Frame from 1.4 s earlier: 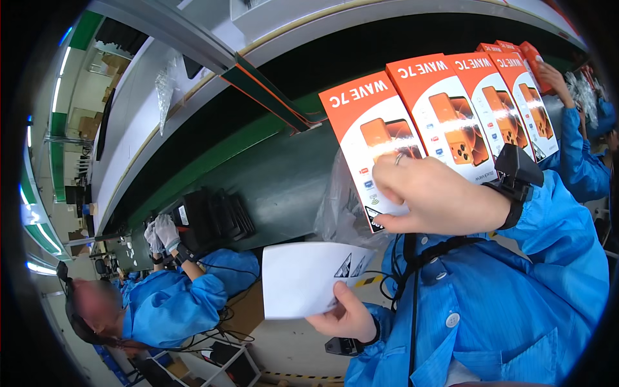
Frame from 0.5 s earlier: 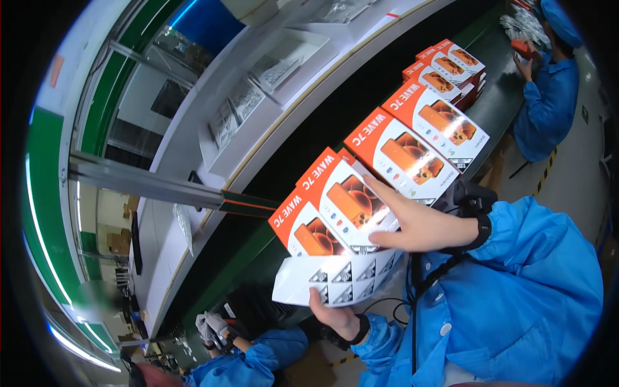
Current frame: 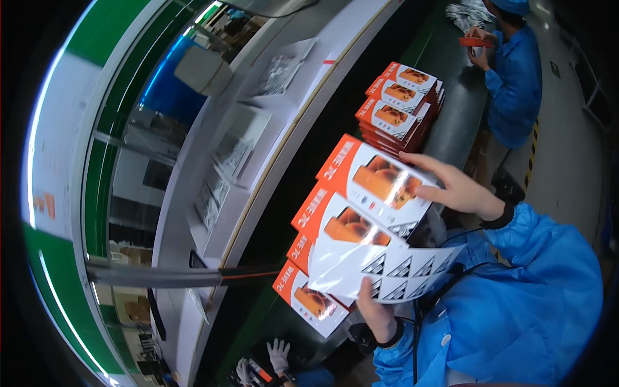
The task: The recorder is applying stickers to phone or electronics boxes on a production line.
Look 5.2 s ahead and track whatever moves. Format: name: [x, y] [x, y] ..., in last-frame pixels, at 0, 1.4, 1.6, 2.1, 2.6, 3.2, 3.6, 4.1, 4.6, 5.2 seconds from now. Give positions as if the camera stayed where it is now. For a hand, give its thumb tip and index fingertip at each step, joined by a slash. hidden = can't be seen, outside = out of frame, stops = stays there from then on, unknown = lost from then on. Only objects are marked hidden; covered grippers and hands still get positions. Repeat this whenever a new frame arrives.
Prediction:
white sheet of triangular stickers: [377, 271] [434, 150] [428, 191] [419, 241] [393, 272] [390, 274] [391, 246] [390, 302] [365, 298] [362, 312]
bunch of orange WAVE 7C boxes: [363, 205] [384, 100] stops
black triangular sticker: hidden hidden hidden [434, 223] [405, 220] stops
black triangular sticker: hidden hidden hidden hidden hidden hidden hidden [399, 281] [383, 279] [369, 264]
left hand: [361, 281]/[367, 265] [453, 152]/[431, 157] [448, 190]/[428, 201] [440, 232]/[425, 239] [410, 274]/[404, 282] [408, 274]/[400, 281] [420, 271]/[408, 273] [412, 288]/[408, 292] [390, 302]/[380, 308] [386, 309]/[374, 314]
right hand: [414, 193]/[405, 157] [456, 141]/[458, 144] [452, 173]/[445, 165] [442, 219]/[435, 213] [408, 214]/[409, 208] [410, 217]/[410, 208] [412, 235]/[406, 218] [416, 279]/[405, 274] [401, 273]/[396, 267] [377, 257]/[380, 251]

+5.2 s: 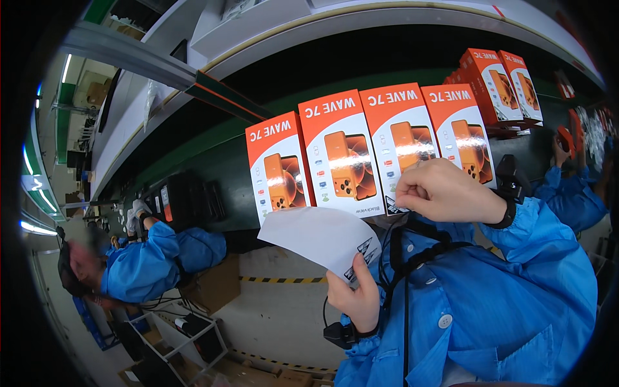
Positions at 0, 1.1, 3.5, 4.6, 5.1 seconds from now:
white sheet of triangular stickers: [327, 240] [286, 257] [231, 262] [280, 217] [274, 214]
bunch of orange WAVE 7C boxes: [309, 163] [309, 163] [309, 163] [309, 160] [307, 148]
left hand: [354, 258]/[337, 252] [320, 260]/[304, 261] [252, 273]/[245, 266] [249, 220]/[264, 196] [232, 211]/[248, 190]
right hand: [401, 203]/[406, 199] [349, 260]/[350, 250] [283, 225]/[290, 222] [356, 210]/[370, 163] [336, 217]/[362, 147]

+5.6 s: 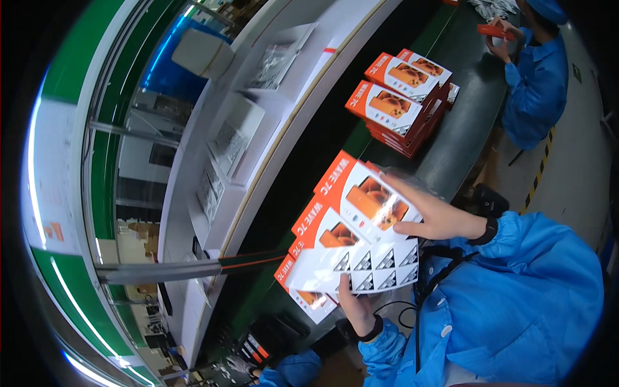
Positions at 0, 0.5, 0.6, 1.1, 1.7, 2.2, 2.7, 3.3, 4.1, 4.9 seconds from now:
white sheet of triangular stickers: [358, 269] [437, 241] [458, 201] [421, 189] hidden hidden [348, 144] [412, 204] [406, 227] [342, 289]
bunch of orange WAVE 7C boxes: [350, 215] [471, 161] [481, 149] [445, 154] [445, 160] [434, 171] [428, 175] [421, 178] [419, 184] [419, 184]
left hand: [341, 276]/[339, 263] [469, 246]/[469, 237] [481, 210]/[481, 207] [429, 188]/[429, 186] [371, 145]/[370, 147] [366, 120]/[366, 123] [367, 149]/[369, 150] [412, 204]/[412, 201] [432, 232]/[413, 227] [379, 285]/[368, 283]
right hand: [396, 229]/[385, 177] [525, 149]/[498, 125] [519, 140]/[502, 124] [470, 152]/[464, 137] [462, 158]/[461, 145] [451, 174]/[450, 159] [446, 181]/[446, 164] [444, 179]/[437, 168] [434, 213]/[432, 210] [381, 278]/[375, 271]

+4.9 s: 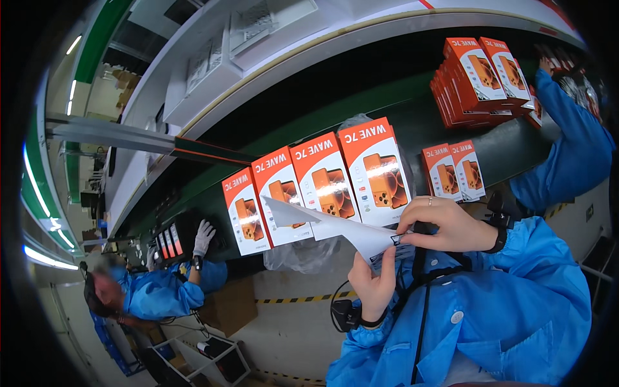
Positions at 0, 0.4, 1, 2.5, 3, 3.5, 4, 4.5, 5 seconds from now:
white sheet of triangular stickers: [343, 230] [333, 227] [305, 245] [270, 290] [268, 265] [270, 261] [281, 263] [264, 275] [253, 268]
black triangular sticker: [397, 239] [377, 245] [369, 221] stops
black triangular sticker: hidden hidden hidden [315, 282] [316, 237] stops
left hand: [389, 248]/[375, 238] [354, 252]/[348, 251] [327, 263]/[323, 263] [326, 282]/[322, 278] [299, 272]/[291, 269] [299, 268]/[292, 265] [298, 270]/[286, 265] [297, 279]/[280, 271] [287, 279]/[281, 274]
right hand: [407, 243]/[404, 229] [386, 250]/[389, 240] [378, 219]/[383, 217] [331, 283]/[328, 272] [328, 239]/[333, 233] [330, 230]/[337, 226] [326, 250]/[332, 231] [306, 277]/[300, 267] [299, 274]/[298, 267]

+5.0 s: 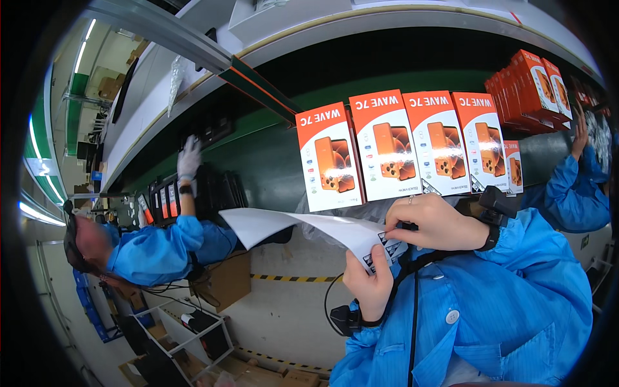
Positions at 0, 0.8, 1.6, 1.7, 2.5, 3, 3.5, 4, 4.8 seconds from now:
white sheet of triangular stickers: [329, 229] [313, 223] [337, 217] [321, 219] [251, 247] [275, 240] [272, 233] [299, 211] [384, 184]
bunch of orange WAVE 7C boxes: [358, 152] [358, 152] [358, 152] [358, 152] [358, 152] [358, 152] [358, 152] [354, 150] [459, 138]
black triangular sticker: [383, 236] [372, 195] hidden hidden [363, 192] [364, 191] [365, 191] [367, 190] [490, 201]
black triangular sticker: hidden hidden hidden hidden [310, 250] [323, 205] [322, 205] hidden hidden
left hand: [375, 246]/[364, 240] [339, 237]/[333, 234] [344, 253]/[331, 242] [341, 256]/[329, 245] [324, 252]/[314, 245] [300, 246]/[289, 241] [296, 242]/[287, 237] [280, 211]/[294, 191] [389, 197]/[384, 179]
right hand: [395, 238]/[395, 230] [380, 192]/[386, 189] [362, 228]/[373, 210] [355, 223]/[362, 208] [318, 252]/[318, 243] [328, 202]/[334, 199] [328, 207]/[335, 200] [396, 185]/[402, 143] [506, 183]/[525, 141]

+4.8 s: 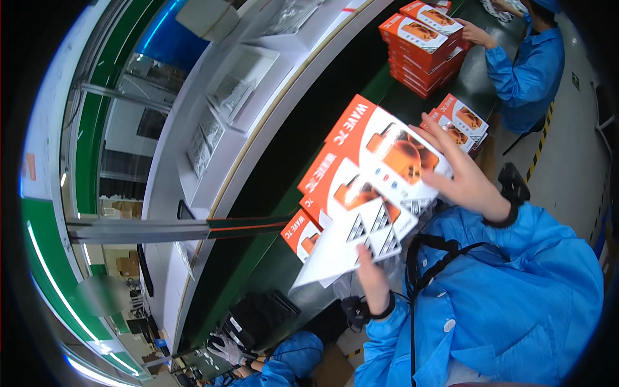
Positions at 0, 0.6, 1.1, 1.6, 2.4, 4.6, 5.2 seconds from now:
white sheet of triangular stickers: [356, 242] [430, 194] [421, 150] [465, 149] [389, 244] [386, 246] [362, 288]
bunch of orange WAVE 7C boxes: [372, 174] [452, 121] [459, 124] [460, 119] stops
left hand: [363, 249]/[356, 237] [443, 200]/[437, 190] [456, 158]/[445, 152] [491, 165]/[470, 166] [442, 223]/[431, 222] [428, 244]/[419, 243] [424, 245]/[412, 247]
right hand: [423, 177]/[422, 121] [502, 112]/[476, 90] [482, 128]/[474, 112] [495, 140]/[492, 135] [446, 207]/[440, 201] [421, 213]/[419, 206] [422, 241]/[418, 235]

